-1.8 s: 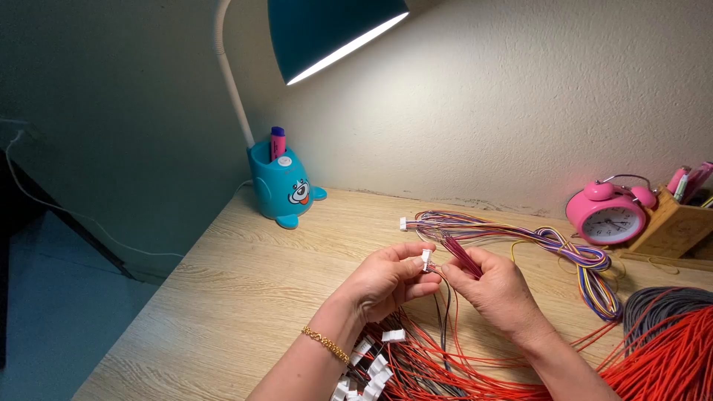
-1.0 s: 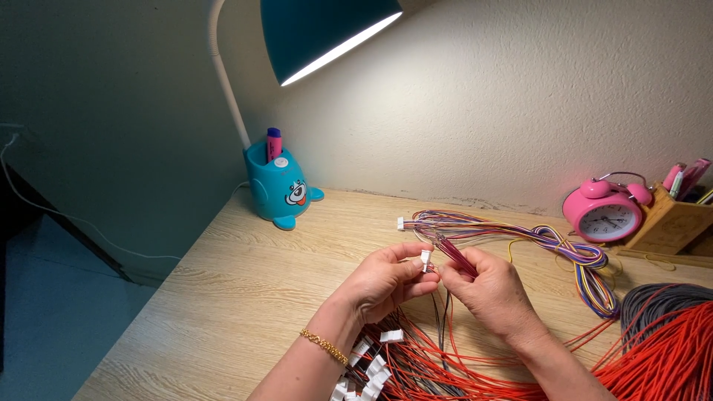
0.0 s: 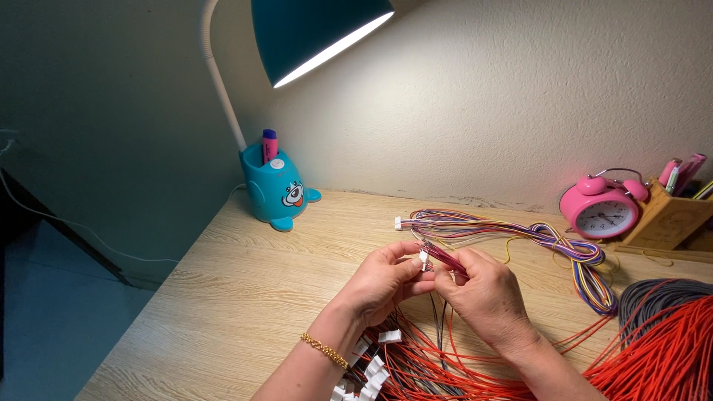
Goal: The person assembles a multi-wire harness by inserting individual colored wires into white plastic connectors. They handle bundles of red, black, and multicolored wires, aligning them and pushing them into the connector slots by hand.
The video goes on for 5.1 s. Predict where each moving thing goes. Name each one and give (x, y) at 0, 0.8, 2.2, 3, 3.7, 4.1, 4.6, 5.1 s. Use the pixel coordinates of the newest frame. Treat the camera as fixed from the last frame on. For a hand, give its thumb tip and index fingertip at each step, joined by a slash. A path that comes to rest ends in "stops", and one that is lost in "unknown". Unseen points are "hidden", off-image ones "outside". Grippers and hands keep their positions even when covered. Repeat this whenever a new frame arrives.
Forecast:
bundle of dark pink wires: (447, 258) (448, 258) (468, 253) (457, 258) (460, 255) (449, 255) (444, 257) (450, 252)
white connector with wires: (423, 260) (429, 260) (440, 249) (431, 252) (434, 251) (427, 246) hidden hidden
left hand: (423, 261)/(424, 250) (425, 263)/(424, 253) (422, 275)/(432, 260) (437, 254)/(433, 247) (431, 246)/(444, 248) (444, 254)/(441, 241) (420, 254)/(427, 243) (419, 255)/(427, 244)
right hand: (447, 275)/(445, 274) (442, 269)/(443, 270) (448, 256)/(447, 258) (437, 259)/(434, 256) (441, 257)/(442, 260) (439, 266)/(437, 262) (439, 276)/(442, 283) (444, 269)/(442, 271)

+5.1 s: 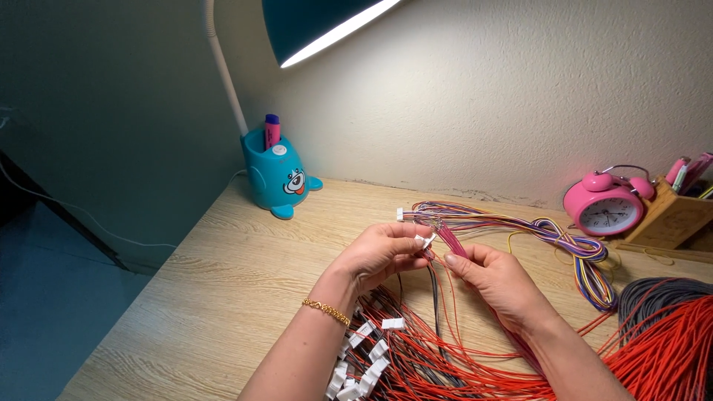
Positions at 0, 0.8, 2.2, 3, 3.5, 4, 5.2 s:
bundle of dark pink wires: (453, 243) (452, 244) (469, 243) (468, 243) (469, 242) (468, 245) (472, 236)
right hand: (447, 260)/(445, 262) (448, 253)/(450, 262) (455, 248)/(457, 255) (450, 249)/(456, 259) (453, 248)/(456, 255) (449, 255)/(455, 263) (460, 235)/(456, 248)

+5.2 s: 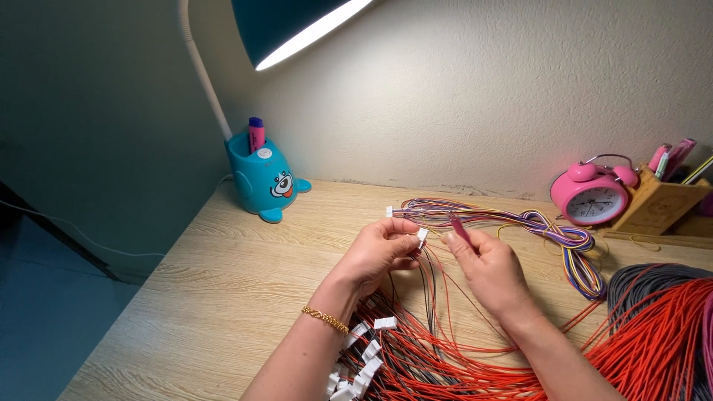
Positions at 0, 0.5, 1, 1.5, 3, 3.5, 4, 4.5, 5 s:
bundle of dark pink wires: (461, 232) (457, 243) (433, 259) (439, 258) (415, 293) (429, 278) (427, 274) (432, 260) (431, 263)
white connector with wires: hidden hidden (429, 241) (429, 249) (443, 247) stops
white connector with wires: (422, 236) (422, 236) (429, 240) (430, 249) (447, 247) stops
white connector with wires: hidden hidden hidden hidden (378, 264) (378, 264) (385, 252) (389, 247) (391, 244)
left hand: (423, 238)/(416, 231) (423, 237)/(415, 230) (410, 234)/(423, 226) (398, 259)/(388, 252) (371, 313)/(364, 310) (377, 305)/(350, 324) (387, 241)/(372, 237) (362, 297)/(358, 281) (400, 226)/(374, 223)
right hand: (449, 231)/(445, 244) (440, 246)/(437, 243) (420, 264)/(412, 263) (428, 263)/(426, 274) (421, 308)/(439, 308) (423, 292)/(422, 293) (428, 295)/(428, 303) (429, 279)/(436, 286) (429, 282)/(433, 287)

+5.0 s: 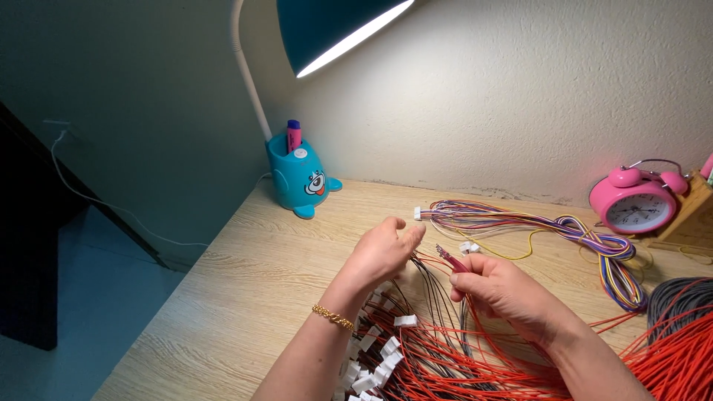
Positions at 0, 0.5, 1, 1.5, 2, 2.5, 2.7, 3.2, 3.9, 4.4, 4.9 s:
bundle of dark pink wires: (456, 263) (457, 253) (455, 254) (461, 251) (461, 250) (471, 244) (470, 247) (471, 249) (475, 252) (473, 254) (471, 248)
white connector with wires: (417, 242) (419, 239) (419, 238) (426, 238) (433, 243) (441, 247) (440, 246) (442, 244) (446, 244) stops
left hand: (425, 225)/(401, 222) (423, 240)/(426, 236) (427, 247)/(429, 234) (441, 251)/(437, 246) (449, 251)/(442, 262) (440, 245)/(438, 242) (439, 246)/(440, 235) (440, 247)/(440, 237) (449, 246)/(444, 237) (454, 254)/(452, 242) (451, 253)/(446, 245)
right hand: (453, 281)/(456, 286) (454, 263)/(452, 273) (453, 267)/(447, 263) (455, 262)/(459, 271) (453, 261)/(452, 267) (461, 254)/(458, 259) (458, 257)/(465, 267) (454, 256)/(453, 262) (454, 259)/(460, 264) (453, 259)/(458, 263) (460, 256)/(458, 261)

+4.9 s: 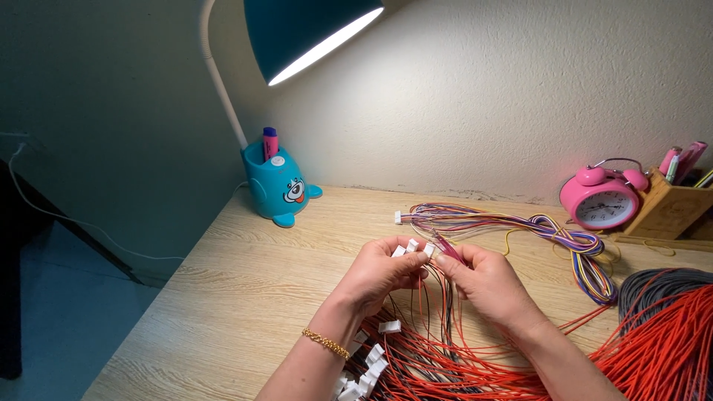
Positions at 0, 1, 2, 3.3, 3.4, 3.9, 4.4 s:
white connector with wires: (412, 245) (415, 239) hidden (424, 243) (425, 244) (429, 248) (423, 246)
left hand: (431, 256)/(426, 249) (417, 241)/(421, 240) (424, 243)/(421, 249) (425, 250)/(432, 246) (426, 250)/(433, 248) (428, 253)/(432, 251) (419, 249)/(417, 248)

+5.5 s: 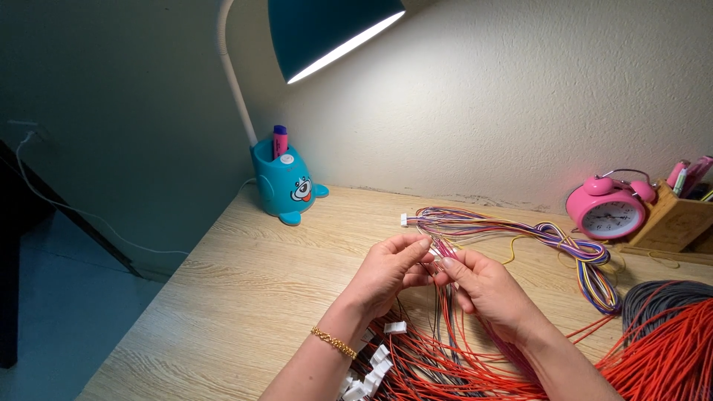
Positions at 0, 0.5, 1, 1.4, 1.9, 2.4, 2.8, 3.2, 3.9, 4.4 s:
bundle of dark pink wires: (448, 253) (465, 250) (465, 252) (466, 254) (460, 255) (458, 258) (428, 268) (441, 266) stops
left hand: (429, 241)/(431, 243) (426, 250)/(435, 244) (425, 255)/(428, 240) (427, 255)/(427, 240) (430, 257)/(431, 244) (429, 259)/(429, 245) (418, 255)/(420, 240) (389, 258)/(377, 253) (400, 275)/(401, 264) (400, 253)/(402, 249)
right hand: (444, 261)/(435, 267) (446, 254)/(438, 260) (446, 259)/(443, 265) (448, 260)/(454, 272) (445, 264)/(450, 274) (445, 262)/(441, 263) (424, 279)/(419, 295) (437, 272)/(436, 288) stops

